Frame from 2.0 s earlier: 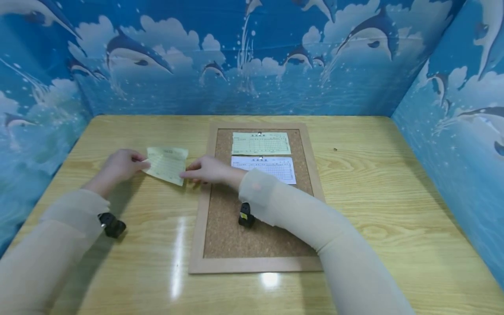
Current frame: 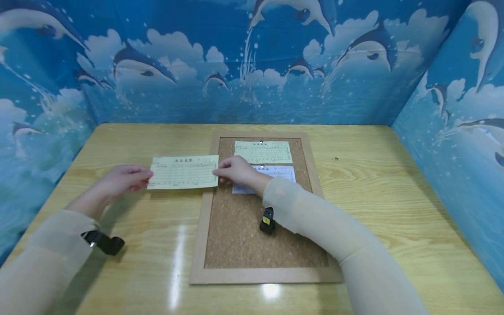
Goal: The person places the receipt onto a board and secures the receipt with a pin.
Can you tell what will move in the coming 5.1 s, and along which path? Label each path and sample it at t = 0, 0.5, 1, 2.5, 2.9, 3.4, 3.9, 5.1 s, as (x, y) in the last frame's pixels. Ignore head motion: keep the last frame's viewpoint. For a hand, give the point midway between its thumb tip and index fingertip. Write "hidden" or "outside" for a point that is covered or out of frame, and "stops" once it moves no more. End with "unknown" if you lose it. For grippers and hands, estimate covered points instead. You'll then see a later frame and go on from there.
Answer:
pale yellow-green paper receipt: (184, 172) (188, 173) (200, 173) (230, 176) (239, 180) (246, 183) (251, 187) (260, 201)
left hand: (151, 173) (155, 174) (166, 177) (197, 183) (206, 185) (213, 189) (217, 192) (225, 207)
right hand: (213, 174) (219, 173) (231, 173) (262, 176) (271, 179) (276, 184) (282, 188) (292, 202)

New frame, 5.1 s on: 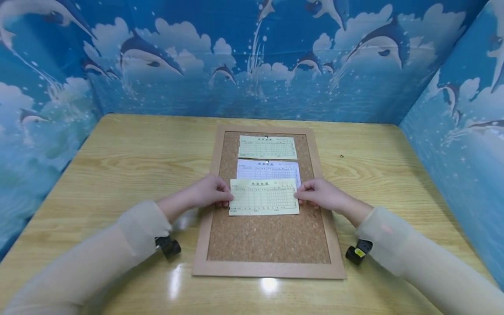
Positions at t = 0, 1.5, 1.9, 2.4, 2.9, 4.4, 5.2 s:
pale yellow-green paper receipt: (264, 197) (268, 210) stops
left hand: (230, 202) (250, 233) stops
right hand: (296, 199) (290, 216) (289, 219) (289, 219) (293, 207) (343, 161) (340, 157)

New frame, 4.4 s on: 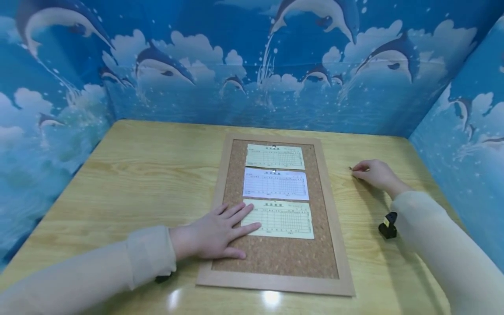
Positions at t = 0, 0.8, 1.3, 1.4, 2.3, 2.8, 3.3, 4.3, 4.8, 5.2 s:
small metal thumbtack: (350, 168) (350, 168) (349, 168) (350, 169) (349, 168) (350, 166) (344, 167) (327, 176) (318, 182) (311, 186)
right hand: (352, 172) (348, 167) (348, 168) (348, 169) (348, 168) (350, 166) (343, 167) (326, 177) (315, 182) (308, 186)

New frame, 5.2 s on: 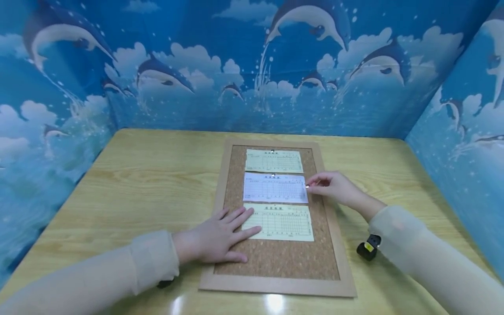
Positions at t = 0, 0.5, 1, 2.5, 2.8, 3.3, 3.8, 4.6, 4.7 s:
small metal thumbtack: (307, 187) (295, 191) (289, 194) (275, 204) stops
right hand: (306, 188) (294, 192) (287, 195) (273, 205) stops

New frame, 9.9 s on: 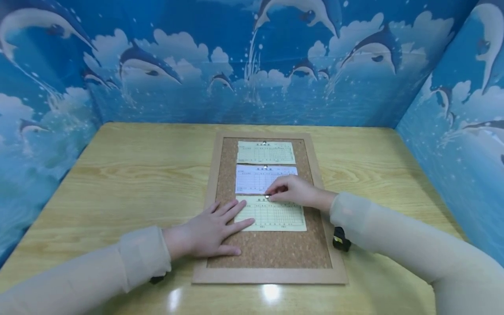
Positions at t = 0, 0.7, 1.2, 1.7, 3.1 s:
right hand: (267, 198) (267, 196) (266, 197) (266, 207) (266, 208)

